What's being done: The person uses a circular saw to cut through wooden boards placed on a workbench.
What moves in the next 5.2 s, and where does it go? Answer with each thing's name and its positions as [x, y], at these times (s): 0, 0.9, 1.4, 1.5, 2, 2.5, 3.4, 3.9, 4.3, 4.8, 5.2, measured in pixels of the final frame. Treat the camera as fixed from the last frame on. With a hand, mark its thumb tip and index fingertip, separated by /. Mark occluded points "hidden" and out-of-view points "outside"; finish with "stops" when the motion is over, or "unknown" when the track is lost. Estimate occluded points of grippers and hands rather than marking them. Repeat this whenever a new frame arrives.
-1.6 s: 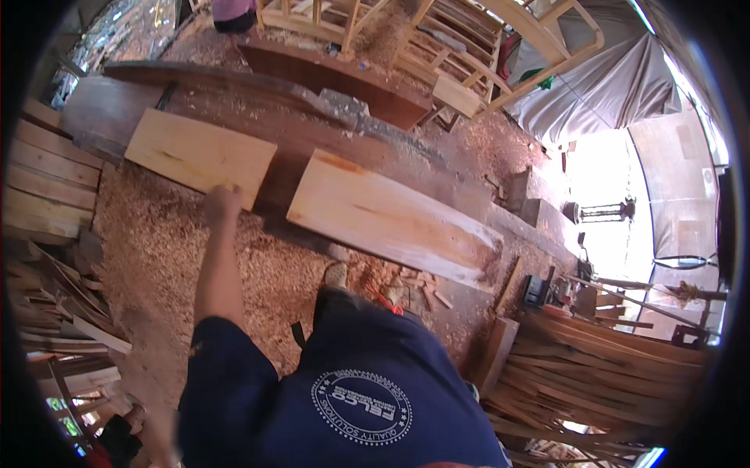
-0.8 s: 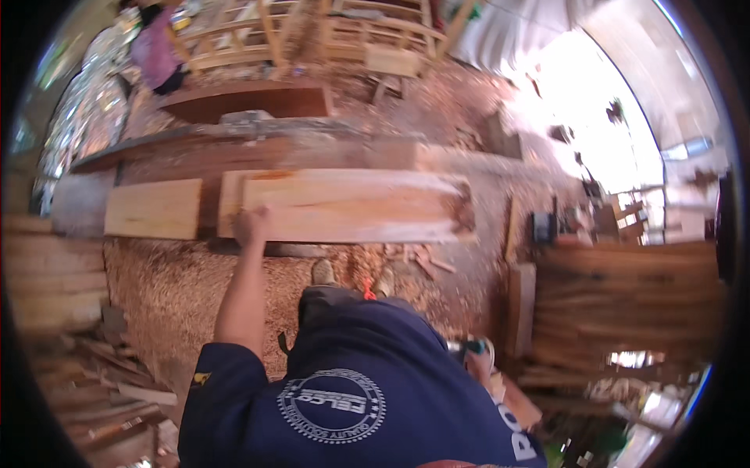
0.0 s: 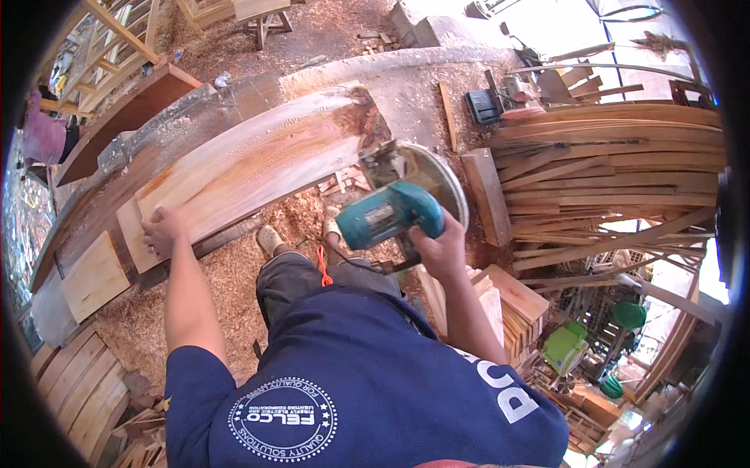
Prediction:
teal circular saw: [404, 208] [375, 200] [373, 200] [373, 199] [373, 199] [372, 198] [372, 191] [367, 186] [363, 182] [359, 175] [355, 166]
right hand: [415, 226]/[414, 212] [384, 226]/[385, 217] [383, 225]/[385, 218] [384, 225]/[385, 218] [383, 226]/[384, 219] [384, 226]/[385, 219] [383, 222]/[383, 215] [380, 216]/[382, 210] [376, 210]/[378, 204] [372, 201]/[374, 196] [368, 192]/[370, 187]

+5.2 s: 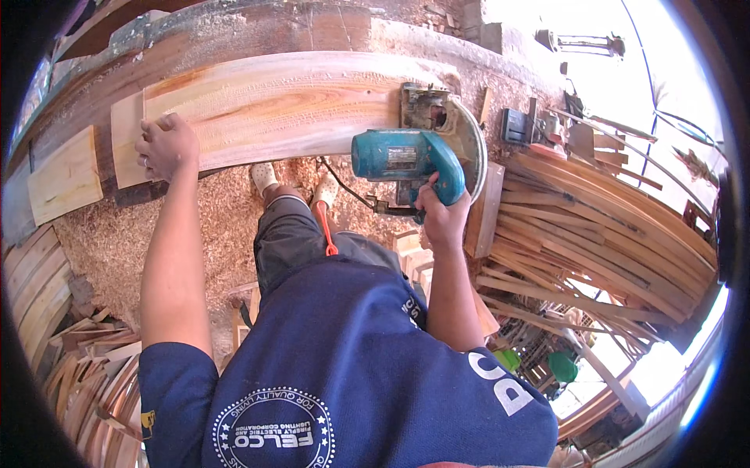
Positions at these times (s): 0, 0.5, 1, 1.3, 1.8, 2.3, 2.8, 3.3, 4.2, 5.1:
teal circular saw: [422, 153] [421, 146] [420, 137] [420, 134] [420, 129] [421, 115] [421, 109] [421, 103] [425, 108] [425, 266]
pale wooden board with orange streak: [299, 104] [298, 105] [296, 107] [297, 107] [297, 109] [297, 109] [297, 110] [297, 111] [281, 101] [298, 112]
left hand: [167, 117]/[144, 123] [166, 117]/[144, 123] [167, 119]/[143, 124] [167, 119]/[142, 125] [167, 120]/[143, 126] [166, 120]/[142, 125] [167, 121]/[143, 128] [168, 122]/[145, 128] [171, 113]/[147, 117] [199, 177]/[187, 174]
right hand: [425, 186]/[429, 181] [425, 181]/[430, 174] [426, 173]/[431, 168] [427, 170]/[431, 164] [427, 164]/[431, 158] [427, 152]/[431, 145] [428, 144]/[431, 138] [429, 135]/[433, 128] [429, 134]/[434, 116] [429, 275]/[430, 267]

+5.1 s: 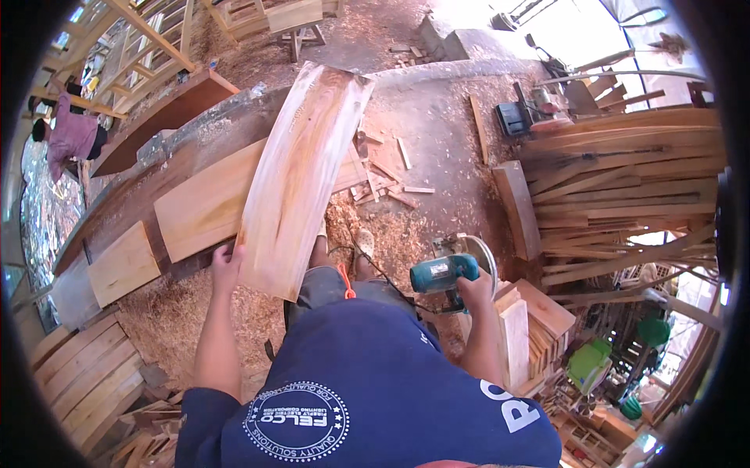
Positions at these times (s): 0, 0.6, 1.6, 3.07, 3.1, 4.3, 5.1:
teal circular saw: [454, 273] [466, 249] [412, 217] [401, 202] [401, 202] [401, 200] [396, 196]
pale wooden board with orange streak: [300, 178] [285, 185] [286, 165] [290, 168] [290, 168] [287, 170] [284, 175]
left hand: [235, 247]/[227, 249] [349, 237]/[362, 243] [193, 205]/[176, 219] [192, 208]/[179, 204] stops
right hand: [460, 279]/[460, 272] [478, 258]/[477, 253] [422, 237]/[422, 223] [413, 228]/[414, 219] stops

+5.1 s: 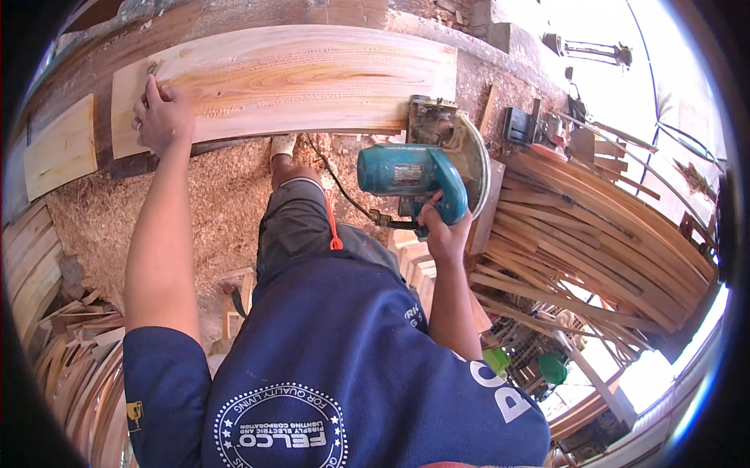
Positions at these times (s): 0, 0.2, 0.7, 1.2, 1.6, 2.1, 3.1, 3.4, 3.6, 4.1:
teal circular saw: [425, 167] [426, 165] [425, 160] [426, 153] [425, 150] [427, 139] [429, 123] [430, 117] [431, 112] [431, 104]
pale wooden board with orange streak: [293, 80] [293, 79] [295, 80] [295, 82] [294, 85] [294, 89] [291, 93] stops
left hand: [166, 88]/[150, 78] [166, 88]/[150, 79] [166, 90]/[150, 79] [166, 92]/[149, 81] [165, 95]/[149, 84] [165, 97]/[148, 87] stops
right hand: [427, 205]/[432, 201] [427, 204]/[432, 200] [429, 199]/[434, 193] [429, 193]/[434, 185] [430, 187]/[436, 180] [432, 178]/[437, 171] [434, 157]/[440, 153] [435, 151]/[440, 148] [436, 147]/[442, 142] [437, 143]/[442, 137]

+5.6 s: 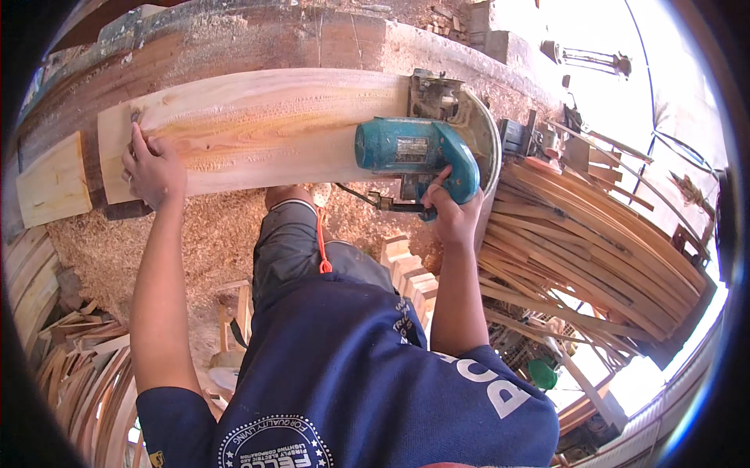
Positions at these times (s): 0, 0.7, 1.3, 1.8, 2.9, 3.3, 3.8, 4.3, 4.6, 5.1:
teal circular saw: [429, 143] [431, 130] [430, 108] [433, 192] [387, 315] [441, 282] [448, 261] [439, 270] [436, 273] [430, 277]
pale wooden board with orange streak: [284, 129] [279, 129] [274, 129] [277, 105] [336, 114] [268, 134] [168, 145] [85, 164] [52, 179] [50, 187]
left hand: [153, 138]/[135, 124] [153, 140]/[136, 126] [152, 141]/[135, 126] [205, 98]/[196, 75] [408, 197]/[407, 164] [385, 220]/[378, 176] [295, 199]/[285, 161] [179, 205]/[175, 178] [115, 206]/[114, 181] [110, 192]/[104, 180]
right hand: [434, 186]/[439, 178] [435, 170]/[440, 164] [436, 142]/[441, 131] [426, 218]/[435, 206] [380, 317]/[383, 315] [426, 285]/[429, 281] [442, 269]/[443, 264] [423, 277]/[424, 272] [423, 280]/[424, 271] [418, 282]/[419, 277]

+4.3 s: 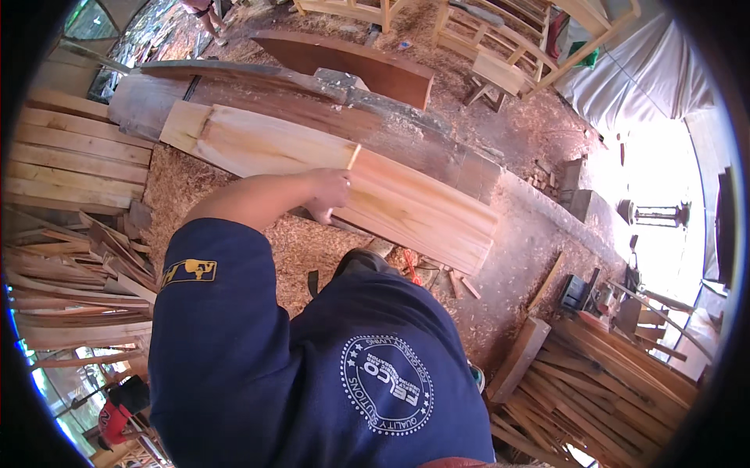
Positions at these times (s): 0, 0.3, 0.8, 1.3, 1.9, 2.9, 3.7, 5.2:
teal circular saw: [476, 377] [474, 374] [469, 374] [451, 377] [479, 356] [473, 311] stops
pale wooden board with orange streak: [275, 146] [230, 131] [217, 134] [225, 135] stops
pinkish wooden board: [410, 211] [410, 211] [410, 211] [401, 205] [439, 216] [431, 219] stops
left hand: [324, 222]/[330, 205] [269, 191]/[278, 175] [265, 180]/[264, 169] [304, 152]/[289, 157] [348, 160]/[327, 140] [363, 160]/[338, 141] stops
right hand: [460, 379]/[463, 375] [461, 376]/[464, 370] [457, 374]/[460, 371] [447, 379]/[448, 377] [474, 365]/[479, 361] [466, 331]/[473, 325] stops

